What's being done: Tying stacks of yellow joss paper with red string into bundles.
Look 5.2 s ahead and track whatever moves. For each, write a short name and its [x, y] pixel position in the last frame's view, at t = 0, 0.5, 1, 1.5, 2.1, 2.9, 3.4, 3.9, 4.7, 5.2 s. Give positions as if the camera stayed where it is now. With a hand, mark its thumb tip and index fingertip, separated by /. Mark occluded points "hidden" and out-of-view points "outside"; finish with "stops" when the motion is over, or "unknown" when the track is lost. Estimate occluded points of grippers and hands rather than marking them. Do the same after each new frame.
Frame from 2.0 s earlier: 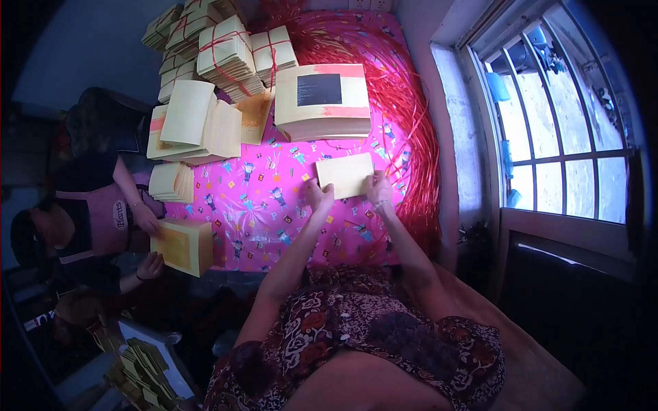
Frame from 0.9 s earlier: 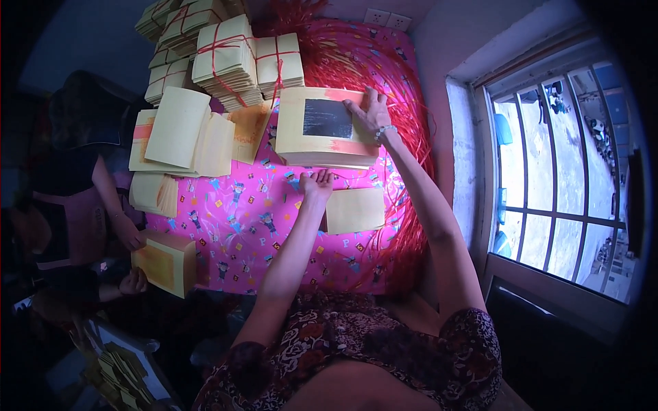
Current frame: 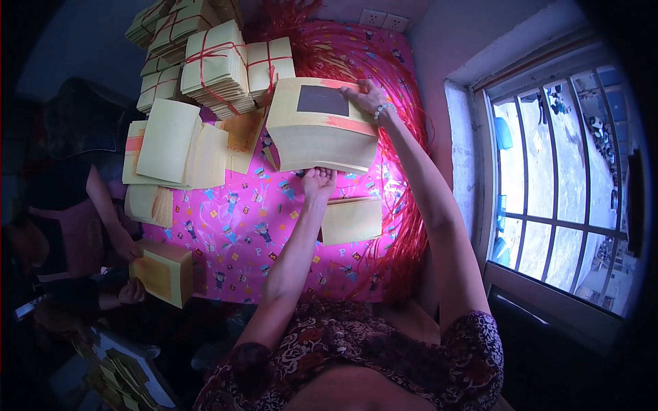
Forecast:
thick stack of silver-foil joss paper: [323, 119] [321, 120] [317, 122] [258, 194] [234, 224] [249, 244] [261, 237] [246, 240] [245, 254] [245, 254]
left hand: [311, 164]/[317, 160] [301, 148]/[323, 134] [299, 149]/[323, 136] [245, 217]/[263, 206] [225, 242]/[243, 234] [231, 244]/[243, 234] [237, 242]/[247, 232] [213, 238]/[223, 233] [324, 247]/[325, 233] [337, 208]/[337, 206]
right hand: [340, 90]/[361, 84] [340, 92]/[352, 85] [347, 87]/[363, 81] [287, 172]/[310, 154] [254, 215]/[277, 195] [279, 249]/[295, 229] [278, 230]/[270, 217] [282, 234]/[266, 241] [378, 245]/[381, 237] [392, 228]/[382, 229]

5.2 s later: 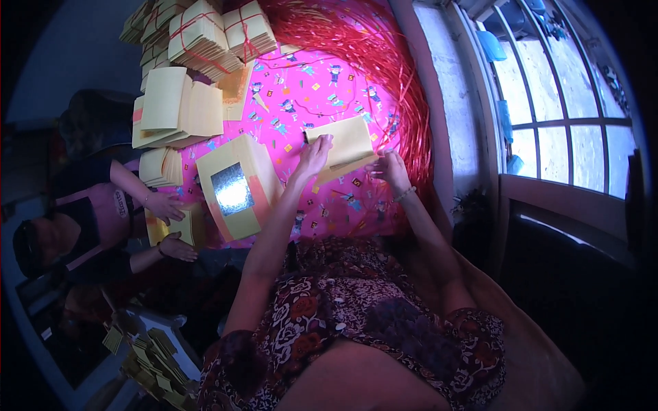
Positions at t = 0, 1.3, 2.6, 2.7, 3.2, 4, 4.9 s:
left hand: [327, 136]/[330, 137] [345, 164]/[315, 135] [333, 155]/[312, 135] [334, 155]/[312, 135] [333, 157]/[312, 141] [332, 145]/[320, 117] [335, 145]/[329, 120]
right hand: [388, 150]/[379, 153] [347, 163]/[333, 113] [372, 162]/[384, 137] [377, 162]/[384, 140] [371, 155]/[380, 141] [354, 156]/[367, 152] [366, 153]/[371, 150]

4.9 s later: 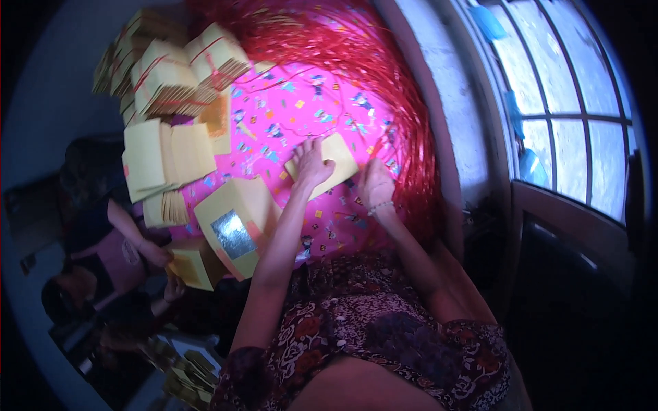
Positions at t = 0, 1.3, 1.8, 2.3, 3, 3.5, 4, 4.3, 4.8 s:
small pile of folded yellow joss paper: [326, 164] [318, 162] [304, 185] stops
sheaf of yellow silver-foil joss paper: hidden hidden [225, 232] [227, 227] [226, 231] [223, 230] [218, 221] stops
left hand: [330, 163]/[320, 136] [318, 227]/[301, 207] [250, 262]/[229, 247] [255, 263]/[238, 246] [254, 265]/[237, 248] [232, 264]/[224, 251] [216, 239]/[214, 232] [210, 230]/[202, 229] [212, 231]/[199, 226]
right hand: [363, 169]/[368, 164] [331, 157]/[327, 136] [274, 256]/[257, 234] [272, 248]/[272, 240] [263, 249]/[269, 241] [254, 240]/[266, 237] [242, 231]/[249, 217] [239, 215]/[254, 214] [240, 215]/[258, 217]

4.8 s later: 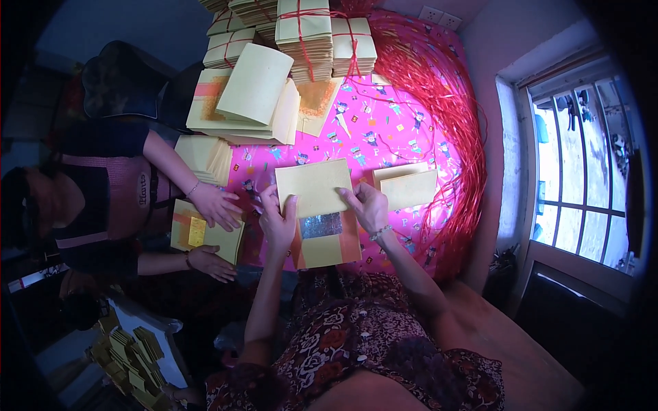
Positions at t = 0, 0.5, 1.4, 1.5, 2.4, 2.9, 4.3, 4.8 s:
sheaf of yellow silver-foil joss paper: [314, 187] [314, 187] [310, 179] [311, 180] [310, 177] [312, 168] [386, 178] [390, 179]
left hand: [293, 197]/[277, 187] [293, 197]/[281, 189] [316, 198]/[295, 194] [316, 198]/[296, 194] [282, 190]/[269, 187] [281, 190]/[270, 179] [370, 191]/[358, 185] [381, 204]/[361, 179]
right hand: [342, 191]/[354, 200] [340, 189]/[355, 198] [326, 200]/[336, 198] [327, 201]/[336, 198] [329, 204]/[331, 197] [346, 195]/[360, 172] [409, 188]/[415, 186] [411, 187]/[421, 182]

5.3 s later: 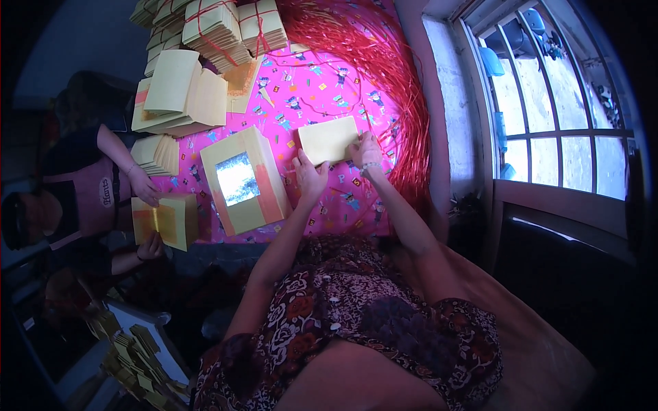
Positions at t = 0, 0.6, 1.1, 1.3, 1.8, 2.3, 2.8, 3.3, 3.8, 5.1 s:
sheaf of yellow silver-foil joss paper: [329, 141] [328, 140] [328, 140] [331, 139] [332, 161] stops
left hand: [322, 163]/[298, 148] [314, 159]/[301, 151] [325, 157]/[317, 145] [332, 157]/[320, 143] [272, 201]/[262, 182] [262, 222]/[249, 196] [263, 220]/[249, 193] [261, 219]/[249, 194] stops
right hand: [351, 145]/[363, 136] [351, 145]/[363, 136] [351, 145]/[360, 136] [355, 141]/[365, 133] [316, 164]/[319, 149] [284, 212]/[284, 201] [281, 204]/[284, 198] stops

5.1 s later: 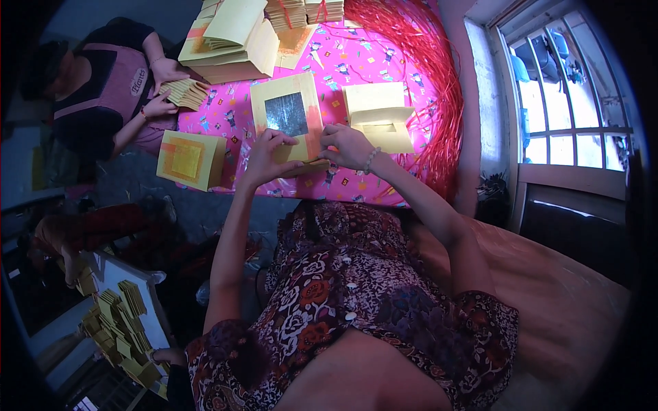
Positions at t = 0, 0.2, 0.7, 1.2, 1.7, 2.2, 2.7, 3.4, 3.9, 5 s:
sheaf of yellow silver-foil joss paper: [286, 115] [286, 115] [281, 107] [283, 102] [284, 104] [284, 104] [284, 105] [283, 100] [284, 101] [274, 94]
left hand: [299, 165]/[293, 143] [294, 167]/[288, 143] [262, 128]/[259, 126] [265, 118]/[257, 113] [267, 121]/[256, 108] [267, 122]/[260, 114] [268, 122]/[260, 113] [285, 121]/[272, 116] [289, 124]/[273, 117] [254, 102]/[248, 102]
right hand: [322, 157]/[327, 151] [322, 150]/[327, 145] [315, 134]/[316, 119] [308, 107]/[323, 111] [311, 112]/[326, 115] [310, 112]/[326, 114] [310, 113]/[326, 117] [302, 113]/[311, 109] [301, 122]/[308, 117] [295, 114]/[296, 105]

